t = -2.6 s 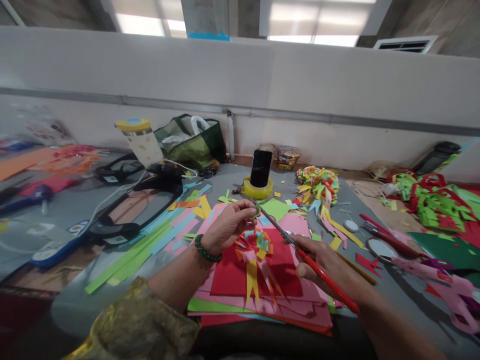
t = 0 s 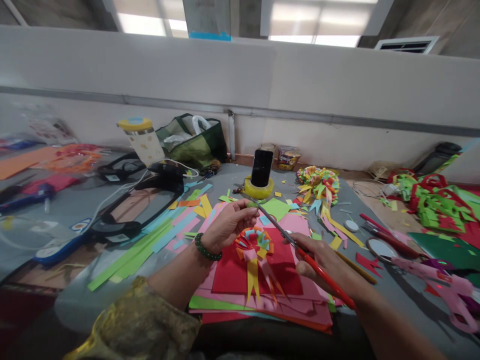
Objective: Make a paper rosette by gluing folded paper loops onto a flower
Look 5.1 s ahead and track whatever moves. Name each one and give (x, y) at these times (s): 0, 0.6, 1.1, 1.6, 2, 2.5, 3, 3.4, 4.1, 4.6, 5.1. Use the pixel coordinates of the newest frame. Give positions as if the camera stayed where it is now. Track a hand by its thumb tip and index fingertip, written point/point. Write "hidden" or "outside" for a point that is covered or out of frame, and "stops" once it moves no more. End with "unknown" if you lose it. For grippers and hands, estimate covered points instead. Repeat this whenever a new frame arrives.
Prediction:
left hand: (266, 213)/(253, 211) (266, 209)/(252, 209) (266, 212)/(252, 212) (266, 216)/(256, 217) (267, 220)/(258, 220) (268, 218)/(253, 218) stops
right hand: (293, 267)/(281, 251) (293, 267)/(298, 261) (296, 267)/(291, 257) (299, 267)/(281, 249) (300, 265)/(286, 257) (302, 267)/(291, 260) (302, 266)/(294, 261) (297, 267)/(291, 260) (294, 267)/(287, 258) (296, 268)/(290, 261) (295, 267)/(296, 261)

